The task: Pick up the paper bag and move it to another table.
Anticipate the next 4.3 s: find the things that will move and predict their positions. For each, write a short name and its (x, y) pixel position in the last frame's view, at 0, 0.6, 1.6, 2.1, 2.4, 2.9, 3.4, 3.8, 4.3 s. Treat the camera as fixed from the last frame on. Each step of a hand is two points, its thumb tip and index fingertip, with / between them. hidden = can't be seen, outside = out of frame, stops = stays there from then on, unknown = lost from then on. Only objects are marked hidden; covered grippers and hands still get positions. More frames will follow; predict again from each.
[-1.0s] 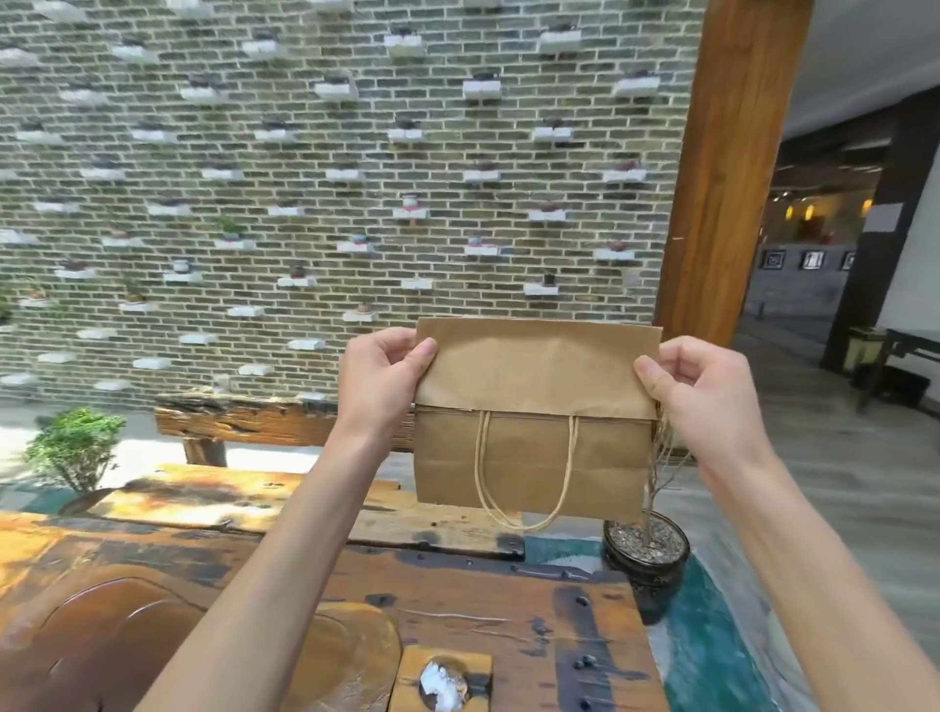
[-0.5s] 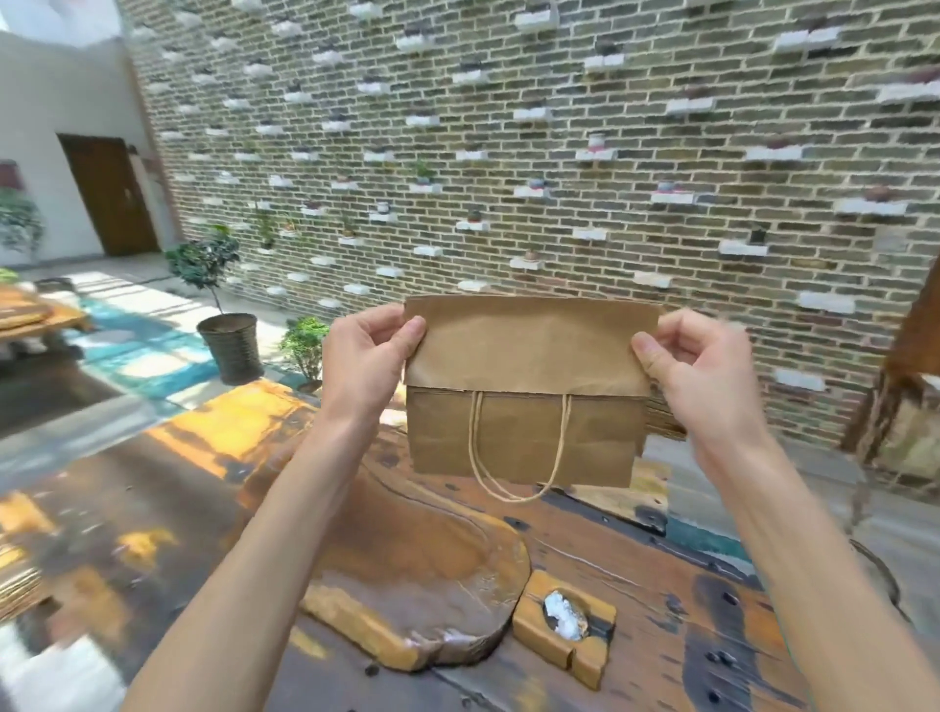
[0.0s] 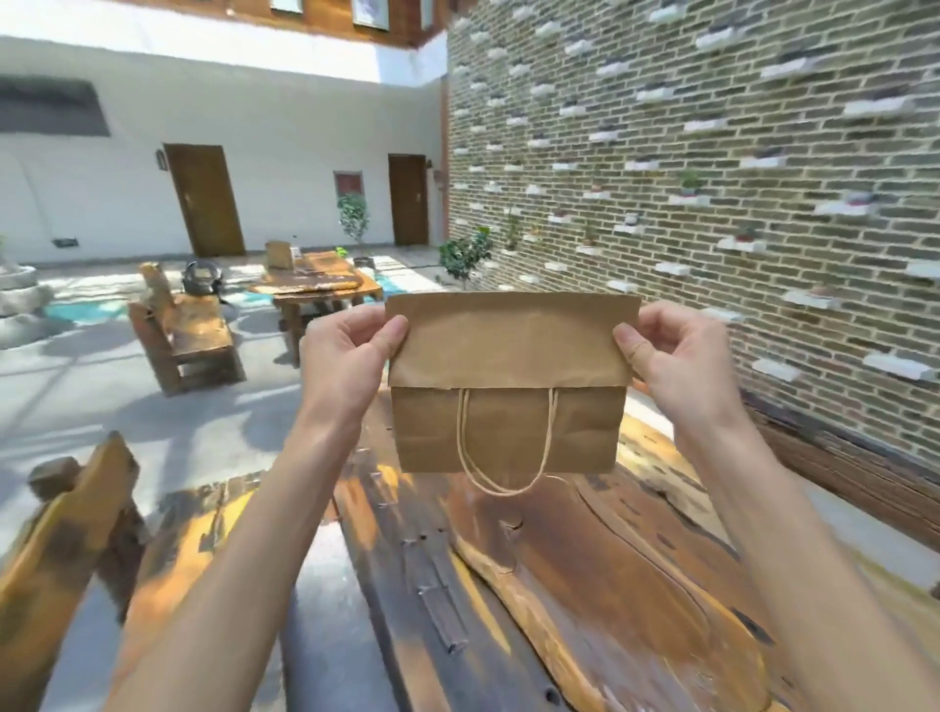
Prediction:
brown paper bag with handles: (508, 383) (303, 340) (354, 292) (395, 302) (407, 318) (422, 380) (423, 404) stops
left hand: (405, 318)/(416, 316) (221, 302)/(230, 303) (321, 272)/(324, 270) (383, 289)/(379, 289) (399, 302)/(390, 307) (415, 373)/(410, 366) (413, 395)/(413, 383) (420, 396)/(422, 400) (415, 403)/(411, 387)
right hand: (616, 325)/(613, 336) (369, 294)/(365, 298) (391, 275)/(390, 278) (427, 297)/(423, 295) (434, 321)/(432, 320) (441, 390)/(438, 386) (434, 422)/(432, 423) (434, 411)/(433, 415) (433, 419)/(429, 410)

